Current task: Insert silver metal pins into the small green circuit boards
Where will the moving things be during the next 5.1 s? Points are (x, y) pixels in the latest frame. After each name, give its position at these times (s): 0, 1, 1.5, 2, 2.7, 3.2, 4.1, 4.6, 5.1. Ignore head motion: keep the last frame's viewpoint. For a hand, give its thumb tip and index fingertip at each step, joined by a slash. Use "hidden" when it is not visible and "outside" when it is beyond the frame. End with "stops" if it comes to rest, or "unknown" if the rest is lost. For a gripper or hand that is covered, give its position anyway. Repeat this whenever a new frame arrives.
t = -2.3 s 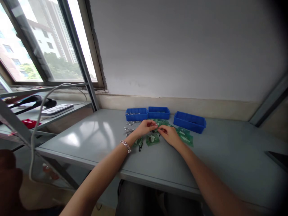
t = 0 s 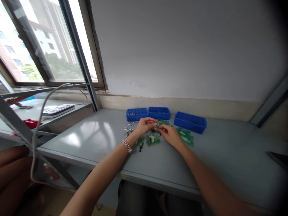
small silver metal pin: (156, 125) (128, 113) (128, 114) (127, 114) hidden hidden hidden hidden hidden
small silver metal pin: hidden hidden hidden hidden hidden hidden (147, 124) (149, 122) (154, 125)
left hand: (158, 124)/(157, 122) (128, 110)/(126, 110) (127, 111)/(126, 111) (126, 112)/(125, 111) (150, 130)/(149, 124) (147, 128)/(148, 128) (147, 123)/(148, 123) (150, 121)/(149, 121) (154, 123)/(154, 122)

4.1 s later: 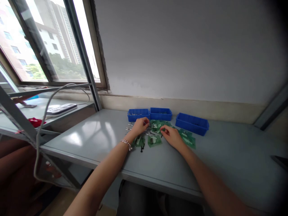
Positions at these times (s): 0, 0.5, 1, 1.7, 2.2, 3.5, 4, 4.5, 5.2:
small silver metal pin: (148, 124) (150, 123) (155, 126) (155, 125) (155, 125) (128, 113) (128, 114) (132, 113) (132, 114)
left hand: (149, 124)/(150, 123) (152, 122)/(151, 121) (156, 124)/(155, 123) (157, 124)/(155, 123) (157, 123)/(154, 125) (127, 110)/(126, 110) (128, 112)/(128, 112) (132, 111)/(133, 110) (131, 114)/(132, 113)

